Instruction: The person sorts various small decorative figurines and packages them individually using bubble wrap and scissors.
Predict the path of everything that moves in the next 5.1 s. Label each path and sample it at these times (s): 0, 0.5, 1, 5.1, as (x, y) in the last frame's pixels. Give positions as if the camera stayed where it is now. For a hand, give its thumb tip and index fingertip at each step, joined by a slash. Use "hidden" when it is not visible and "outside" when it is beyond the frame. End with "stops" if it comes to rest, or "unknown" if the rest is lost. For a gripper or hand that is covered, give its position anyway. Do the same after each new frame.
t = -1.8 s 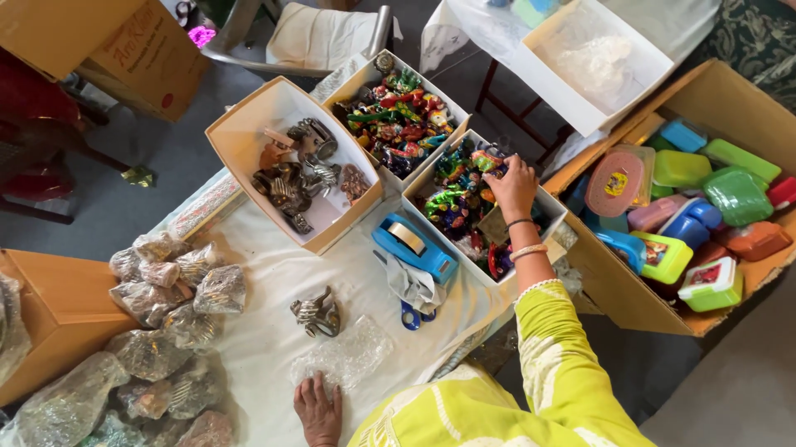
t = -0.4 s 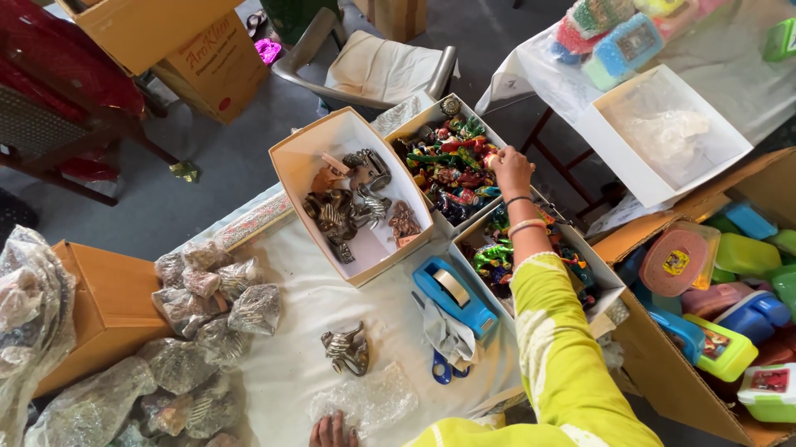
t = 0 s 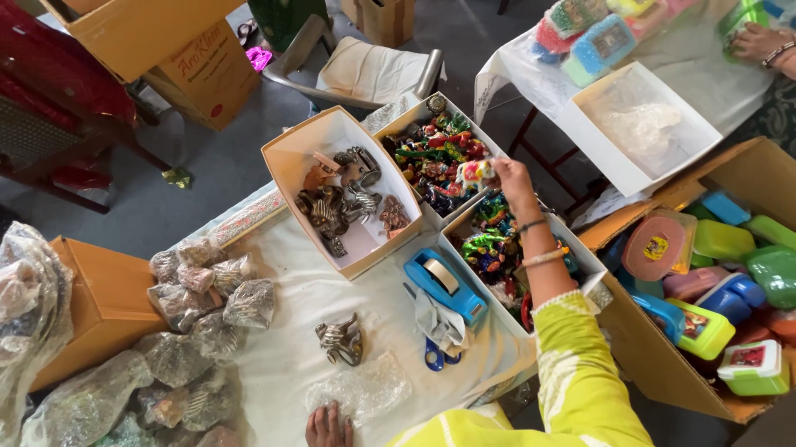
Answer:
white painted elephant figurine: (475, 173) (356, 358) (335, 394) (478, 159)
left hand: (348, 416)/(334, 399) (343, 412)/(318, 393) (339, 422)/(314, 401) unknown
right hand: (493, 159)/(482, 165) (372, 356)/(364, 344) (352, 399)/(346, 378) (462, 168)/(469, 158)

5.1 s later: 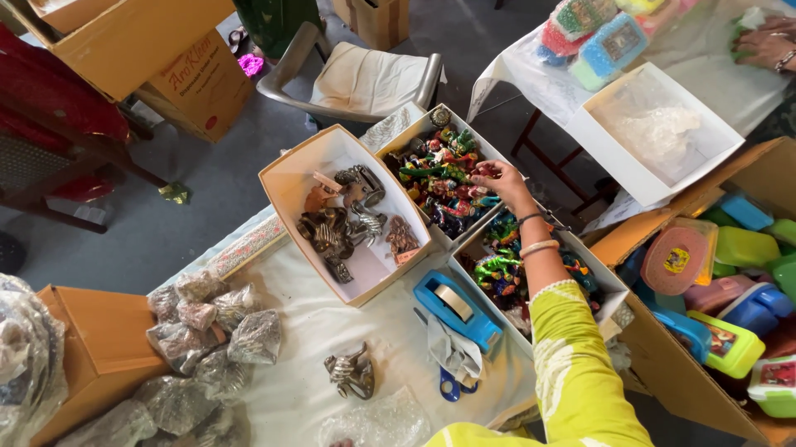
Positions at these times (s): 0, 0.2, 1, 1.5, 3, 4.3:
teal painted elephant figurine: hidden hidden hidden hidden (470, 201) (357, 413)
right hand: (470, 181)/(477, 168) (468, 196)/(472, 192) (489, 183)/(498, 177) (494, 159)/(500, 156) (478, 208)/(473, 193) (360, 425)/(352, 395)

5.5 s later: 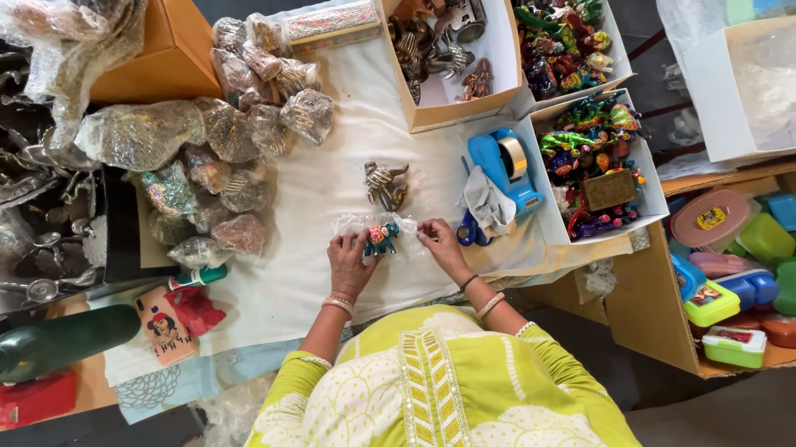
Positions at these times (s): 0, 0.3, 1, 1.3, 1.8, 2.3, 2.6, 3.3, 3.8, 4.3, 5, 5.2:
teal painted elephant figurine: (381, 238) (381, 238) (382, 229) (390, 212) (392, 232) (393, 233) (393, 229) (407, 233) (411, 213) (417, 213) (406, 210) (409, 211)
bubble wrap piece: (388, 233) (390, 234) (435, 224) stops
white wiping cloth: (488, 202) (488, 202) (462, 191) (382, 213) (439, 192) (491, 217) (527, 174) (389, 199) (421, 209) (441, 191) (437, 202) (445, 207)
left hand: (376, 257)/(368, 228) (380, 256)/(370, 223) (389, 246)/(373, 217) (393, 238)/(380, 216) (400, 245)/(387, 225) (401, 242)/(387, 225) (400, 239)/(387, 221) (414, 245)/(405, 217) (406, 219)/(408, 202) (425, 229)/(419, 202) (417, 225)/(395, 201) (419, 225)/(406, 199)
right hand: (417, 236)/(418, 228) (420, 232)/(425, 217) (455, 207)/(460, 193) (384, 244)/(378, 222) (448, 196)/(450, 191) (506, 228)/(508, 223) (550, 189)/(552, 181) (406, 201)/(409, 205) (428, 210)/(412, 200) (455, 196)/(442, 209) (414, 230)/(422, 205) (427, 233)/(432, 215)

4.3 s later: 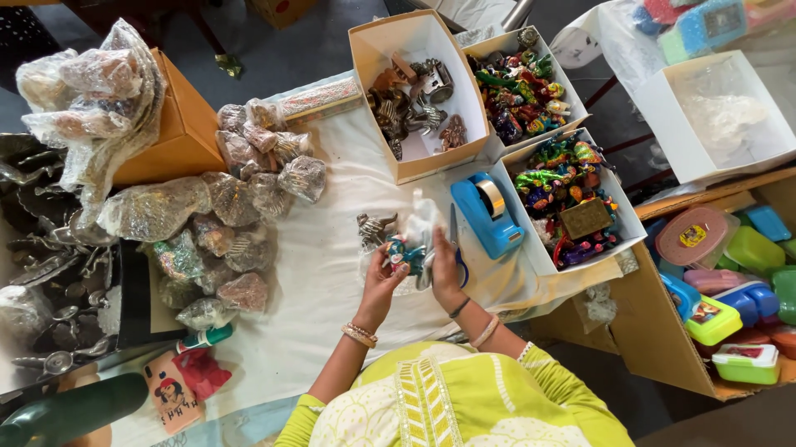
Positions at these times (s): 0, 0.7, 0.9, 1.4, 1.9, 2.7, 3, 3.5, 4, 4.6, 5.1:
teal painted elephant figurine: (403, 255) (390, 251) (393, 253) (392, 273) (392, 292) (381, 291) (387, 290) stops
white wiping cloth: (423, 232) (416, 241) (424, 245) (395, 261) (429, 279) (490, 245) (503, 259) (471, 231) stops
striped metal figurine: (376, 230) (376, 230) (376, 230) (376, 230) (376, 230) (376, 230) (376, 230) (376, 230) (376, 230) (416, 219) (429, 206)
left hand: (409, 268)/(402, 244) (402, 265)/(380, 245) (402, 265)/(389, 242) (382, 264)/(392, 254) (390, 301)/(387, 276) (385, 296)/(378, 273) (392, 298)/(385, 272) (394, 301)/(387, 278) (394, 304)/(384, 283) stops
right hand: (437, 236)/(428, 249) (399, 269)/(405, 246) (412, 271)/(415, 255) (407, 285)/(393, 268) (446, 298)/(430, 277) (476, 267)/(488, 237) (478, 259)/(467, 242) (464, 238)/(457, 225) (407, 243)/(409, 233) (425, 224)/(428, 222) (422, 253)/(425, 235)

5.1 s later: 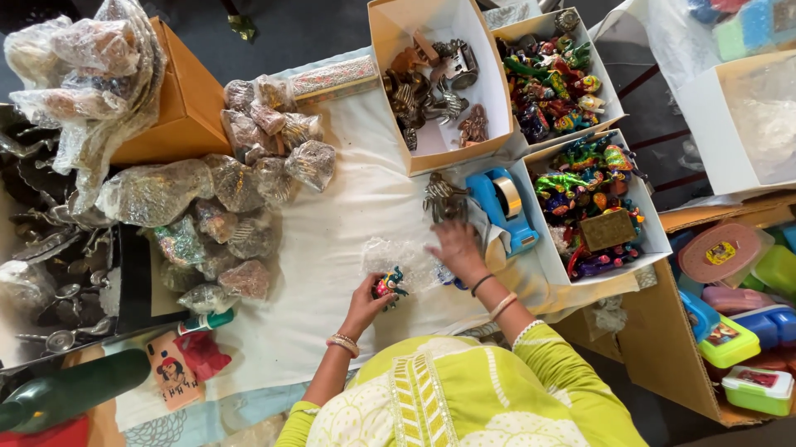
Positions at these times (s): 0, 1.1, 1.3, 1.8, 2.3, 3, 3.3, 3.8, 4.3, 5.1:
teal painted elephant figurine: (391, 286) (367, 247) (382, 245) (386, 245) (385, 243) (375, 243) (377, 247) (381, 243) stops
bubble wrap piece: (403, 262) (388, 245) (387, 241) (387, 241) (388, 236) (380, 238) stops
left hand: (394, 296)/(387, 276) (361, 252)/(358, 232) (383, 251)/(378, 234) (382, 248)/(375, 232) (382, 246)/(375, 229) (361, 236)/(364, 217) (371, 234)/(382, 228) (374, 247)/(386, 226) (365, 250)/(381, 239) (379, 251)/(381, 243)
right hand: (427, 248)/(433, 230) (412, 256)/(402, 236) (414, 255)/(403, 229) (417, 235)/(421, 211) (404, 227)/(410, 222) (386, 266)/(383, 255) (388, 265)/(386, 255) (393, 257)/(384, 247) (394, 268)/(390, 252) (393, 240)/(389, 235)

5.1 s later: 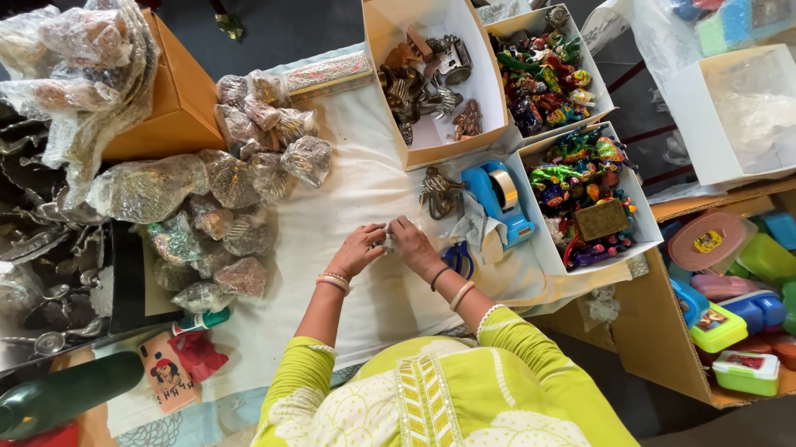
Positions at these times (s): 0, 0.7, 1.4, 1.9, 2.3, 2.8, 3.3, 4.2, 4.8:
teal painted elephant figurine: (387, 242) (386, 247) (384, 248) (384, 247) (386, 247) (388, 247) (394, 253) (403, 241) (409, 242)
bubble wrap piece: (388, 238) (386, 244) (382, 245) (382, 245) (384, 245) (388, 245) (394, 250) (403, 238) (409, 239)
left hand: (381, 248)/(383, 239) (376, 235)/(375, 229) (368, 258)/(367, 251) (370, 242)/(373, 235) (372, 237)/(367, 233) (380, 242)/(378, 239) (383, 245)/(387, 239) (402, 241)/(395, 235) (402, 242)/(392, 238)
right hand: (395, 236)/(391, 231) (382, 237)/(382, 230) (381, 242)/(377, 233) (382, 241)/(380, 233) (384, 238)/(386, 232) (385, 235)/(388, 230) (394, 237)/(397, 231) (402, 227)/(398, 224) (420, 252)/(419, 243)

